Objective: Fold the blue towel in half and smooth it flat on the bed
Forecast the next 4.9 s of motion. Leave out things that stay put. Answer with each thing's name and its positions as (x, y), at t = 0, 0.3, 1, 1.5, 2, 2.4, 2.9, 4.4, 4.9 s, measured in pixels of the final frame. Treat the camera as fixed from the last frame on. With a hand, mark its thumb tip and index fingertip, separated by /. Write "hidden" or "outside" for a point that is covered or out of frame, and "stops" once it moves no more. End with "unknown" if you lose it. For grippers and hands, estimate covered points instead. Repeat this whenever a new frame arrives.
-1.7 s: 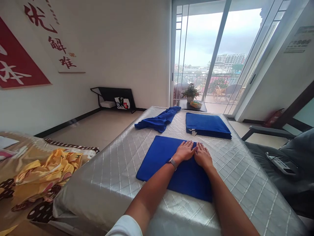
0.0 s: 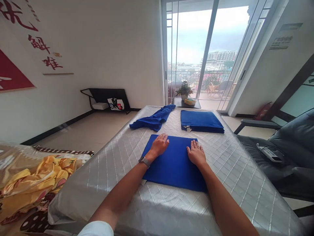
left hand: (169, 141)/(169, 135) (198, 150)/(195, 143) (159, 145)/(154, 139) (160, 145)/(155, 139) (159, 145)/(154, 139) (187, 166)/(185, 152) (161, 166)/(159, 154) (187, 193)/(185, 172) (150, 173)/(144, 158)
right hand: (188, 147)/(192, 141) (190, 152)/(190, 143) (189, 147)/(192, 142) (189, 147)/(192, 141) (189, 164)/(193, 155) (189, 165)/(192, 155) (190, 165)/(192, 155) (193, 184)/(194, 171) (193, 184)/(195, 171)

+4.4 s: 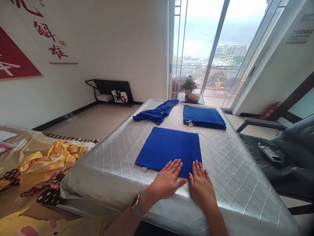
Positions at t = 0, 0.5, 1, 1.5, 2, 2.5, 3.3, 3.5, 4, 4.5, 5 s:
left hand: (184, 182)/(184, 164) (151, 162)/(146, 148) (152, 162)/(146, 150) (150, 162)/(146, 151) (149, 159)/(146, 150) (196, 157)/(194, 146) (163, 144)/(160, 136) (162, 143)/(158, 136) (162, 143)/(158, 136) (160, 142)/(156, 135) (160, 141)/(155, 134)
right hand: (191, 175)/(193, 163) (191, 174)/(194, 163) (193, 174)/(196, 163) (190, 149)/(194, 142) stops

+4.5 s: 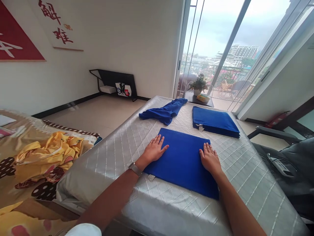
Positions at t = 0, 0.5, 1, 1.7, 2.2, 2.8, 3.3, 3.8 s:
left hand: (168, 146)/(164, 138) (169, 145)/(162, 136) (211, 152)/(208, 145) (174, 138)/(169, 131) (175, 138)/(170, 131) (175, 138)/(170, 131) (207, 146)/(204, 140) (188, 141)/(184, 134)

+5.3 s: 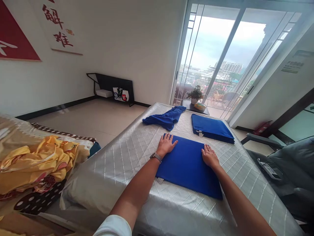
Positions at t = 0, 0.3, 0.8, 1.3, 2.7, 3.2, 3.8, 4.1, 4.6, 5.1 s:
left hand: (177, 141)/(172, 135) (178, 140)/(173, 135) (177, 141)/(172, 135) (187, 146)/(182, 139) (173, 141)/(166, 135) (173, 142)/(166, 135) (177, 139)/(168, 134) (207, 150)/(202, 145) (193, 145)/(189, 139) (177, 140)/(172, 134)

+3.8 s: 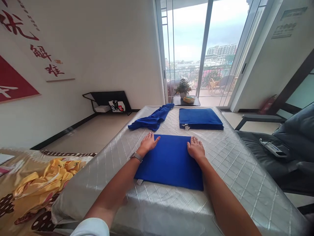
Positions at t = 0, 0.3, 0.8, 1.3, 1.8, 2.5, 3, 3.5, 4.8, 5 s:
left hand: (161, 138)/(154, 134) (191, 142)/(188, 137) (177, 140)/(175, 135) (162, 138)/(158, 134) stops

